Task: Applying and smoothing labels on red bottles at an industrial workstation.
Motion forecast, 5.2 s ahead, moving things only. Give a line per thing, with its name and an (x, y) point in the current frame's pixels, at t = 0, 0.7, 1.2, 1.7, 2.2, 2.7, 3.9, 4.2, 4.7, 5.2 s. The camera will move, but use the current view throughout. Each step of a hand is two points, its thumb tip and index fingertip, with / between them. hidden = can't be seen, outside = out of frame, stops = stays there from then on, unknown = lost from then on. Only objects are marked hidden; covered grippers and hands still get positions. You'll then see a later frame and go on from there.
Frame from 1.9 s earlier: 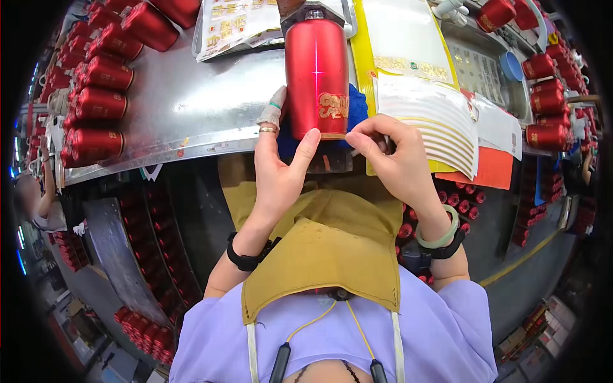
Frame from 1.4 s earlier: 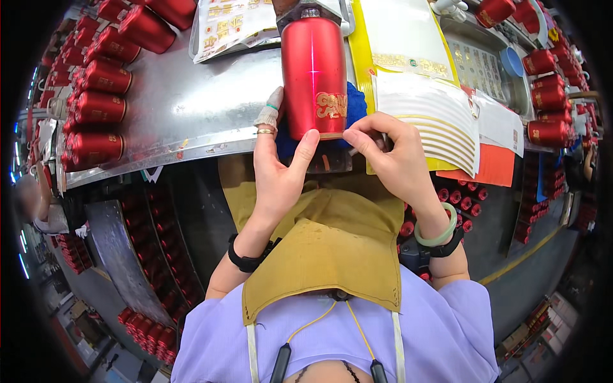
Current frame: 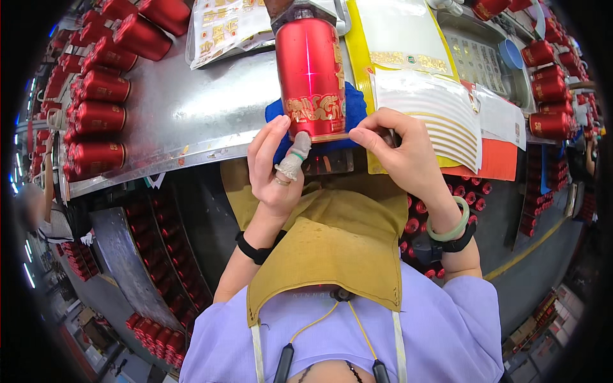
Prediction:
dark green scraper card: (391, 137) (395, 137) (393, 139) (391, 138) (389, 135) (387, 136) (378, 137) (382, 133) (372, 129) (374, 132)
left hand: (294, 140)/(293, 124) (303, 140)/(313, 131) (303, 138)/(280, 124) (297, 138)/(278, 120) (297, 137)/(290, 126) (303, 137)/(295, 127) (301, 138)/(308, 131) (309, 138)/(313, 132) (301, 138)/(300, 129) (336, 147)/(297, 122)
right hand: (356, 135)/(360, 135) (359, 135)/(366, 135) (356, 137)/(362, 136) (354, 137)/(360, 136) (352, 135)/(359, 135) (350, 136)/(355, 134) (338, 134)/(348, 133) (342, 133)/(354, 132) (339, 119)/(345, 125) (382, 113)/(381, 107)

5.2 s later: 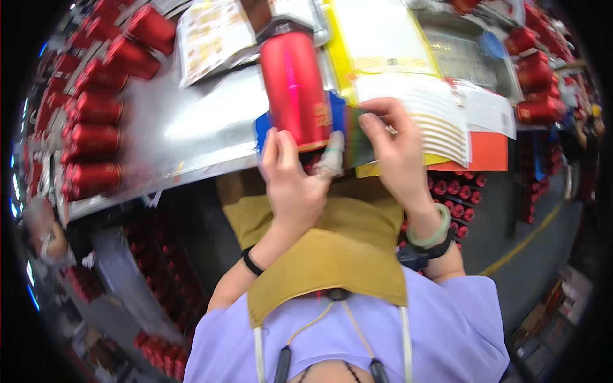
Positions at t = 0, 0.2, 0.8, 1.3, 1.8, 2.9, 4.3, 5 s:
thin gold strip decal: (311, 146) (290, 149) (300, 150) (300, 151) (300, 154) (309, 151) stops
dark green scraper card: (358, 137) (323, 163) hidden hidden hidden hidden (341, 66) (342, 87)
small square gold seal decal: hidden hidden (498, 122) (496, 117) (474, 77) (295, 72) stops
left hand: (324, 155)/(285, 133) (292, 155)/(260, 125) (288, 147)/(284, 109) (288, 151)/(282, 111) (284, 152)/(279, 112) (307, 97)/(276, 72) (302, 94)/(270, 68) (287, 88)/(274, 69)
right hand: (365, 118)/(363, 113) (326, 140)/(330, 133) (501, 128)/(499, 118) (501, 117)/(501, 96) (472, 73)/(478, 75) (300, 75)/(304, 73) (297, 70)/(317, 56) (336, 59)/(332, 52)

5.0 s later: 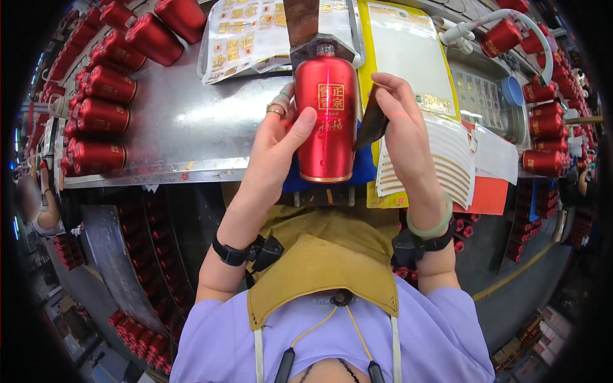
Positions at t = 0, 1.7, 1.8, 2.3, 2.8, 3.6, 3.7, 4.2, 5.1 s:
red bottle: (327, 117) (327, 115) (325, 116) (327, 114) (324, 117) (122, 70) (130, 62) (145, 36) (145, 36)
red bottle: (155, 39) (155, 39) (155, 39) (155, 39) (155, 39) (155, 39) (155, 39) (155, 39) (156, 92)
dark green scraper card: (372, 120) (323, 198) (323, 194) (335, 116) (349, 10) (418, 96) (416, 96) (402, 104) (371, 141)
small square gold seal decal: (330, 97) (332, 98) (331, 98) (332, 96) (308, 96) hidden hidden hidden hidden
left hand: (320, 113)/(306, 86) (310, 94)/(293, 66) (317, 94)/(296, 62) (268, 72)/(293, 77) (336, 89)/(333, 88) (140, 53)/(105, 67) (146, 53)/(112, 69) (164, 62)/(143, 62) (162, 105)/(150, 89)
right hand: (372, 92)/(368, 81) (357, 180)/(341, 173) (353, 200)/(335, 193) (353, 57)/(339, 50) (356, 19)/outside (425, 95)/(427, 78) (421, 95)/(424, 79) (406, 102)/(409, 86) (325, 151)/(345, 108)

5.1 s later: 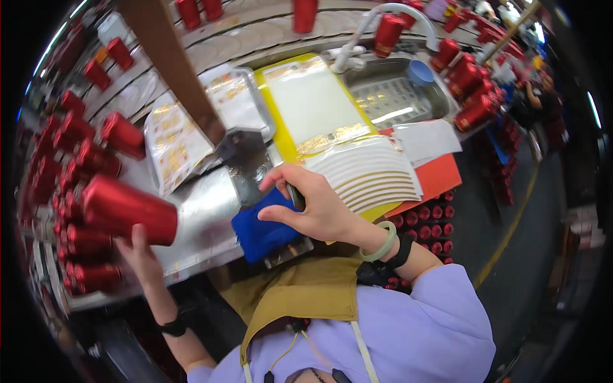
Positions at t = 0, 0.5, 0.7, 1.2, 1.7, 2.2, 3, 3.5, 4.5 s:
red bottle: (129, 211) (265, 195) (257, 188) (260, 189) (266, 185) (261, 190) (278, 201) (278, 201) (259, 190)
dark green scraper card: (296, 196) hidden hidden hidden hidden hidden hidden hidden (325, 158)
large gold Chinese character decal: hidden hidden hidden hidden hidden hidden (263, 164) (270, 193) (283, 163)
left hand: (138, 220)/(123, 208) (260, 194)/(250, 182) (258, 188)/(248, 181) (280, 200)/(234, 172) (265, 198)/(225, 172) (258, 196)/(222, 175) (246, 175)/(237, 147) (259, 200)/(245, 166) (262, 194)/(234, 167)
right hand: (265, 219)/(267, 180) (272, 207)/(287, 158) (274, 191)/(280, 151) (250, 104)/(241, 105) (242, 121)/(248, 111) (258, 112)/(263, 99) (280, 175)/(269, 158) (273, 187)/(261, 167) (289, 171)/(292, 163)

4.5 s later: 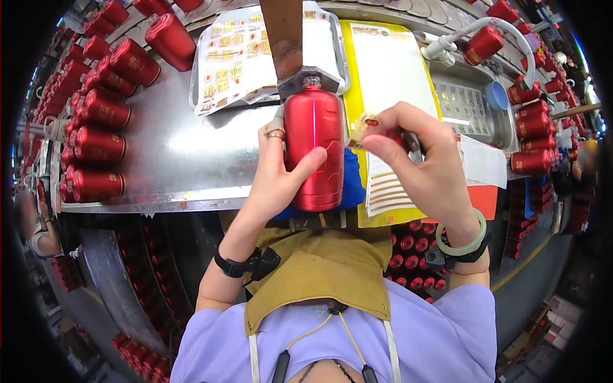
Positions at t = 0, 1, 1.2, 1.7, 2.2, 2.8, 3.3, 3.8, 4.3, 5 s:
dark green scraper card: (412, 144) (358, 114) (358, 115) (359, 114) (357, 114) (359, 112) (361, 127) (360, 111) (357, 89) (371, 124)
large gold Chinese character decal: (363, 129) (319, 141) stops
left hand: (314, 151)/(290, 110) (327, 159)/(288, 110) (328, 162)/(289, 113) (328, 161)/(288, 113) (326, 158)/(289, 112) (328, 163)/(289, 113) (303, 119)/(291, 96) (303, 103)/(297, 90) (287, 104)/(289, 93) (256, 114)/(271, 99)
right hand: (367, 141)/(372, 133) (321, 114)/(326, 110) (320, 116)/(325, 112) (320, 114)/(325, 110) (319, 114)/(324, 110) (322, 109)/(324, 105) (321, 122)/(334, 97) (327, 94)/(327, 96) (359, 84)/(354, 64) (325, 120)/(307, 110)

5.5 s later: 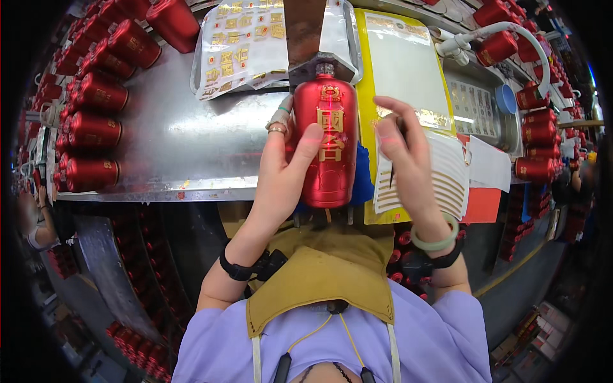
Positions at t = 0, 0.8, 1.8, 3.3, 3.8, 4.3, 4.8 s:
dark green scraper card: (395, 148) hidden (395, 121) (441, 163) (388, 170) (382, 172) (383, 172)
large gold Chinese character decal: (330, 127) (326, 128) (315, 126) (331, 130) stops
gold band decal with green emblem: hidden hidden hidden (346, 186) (328, 173) stops
left hand: (316, 126)/(301, 96) (285, 115)/(291, 97) (340, 146)/(306, 108) (307, 175)/(341, 145) (303, 171)/(296, 145) (299, 169)/(292, 152) (302, 167)/(295, 152)
right hand: (375, 128)/(376, 104) (367, 116)/(351, 98) (397, 121)/(399, 99) (398, 171)/(383, 166) (360, 168)/(357, 165) (351, 169)/(350, 170) (352, 168)/(350, 169)

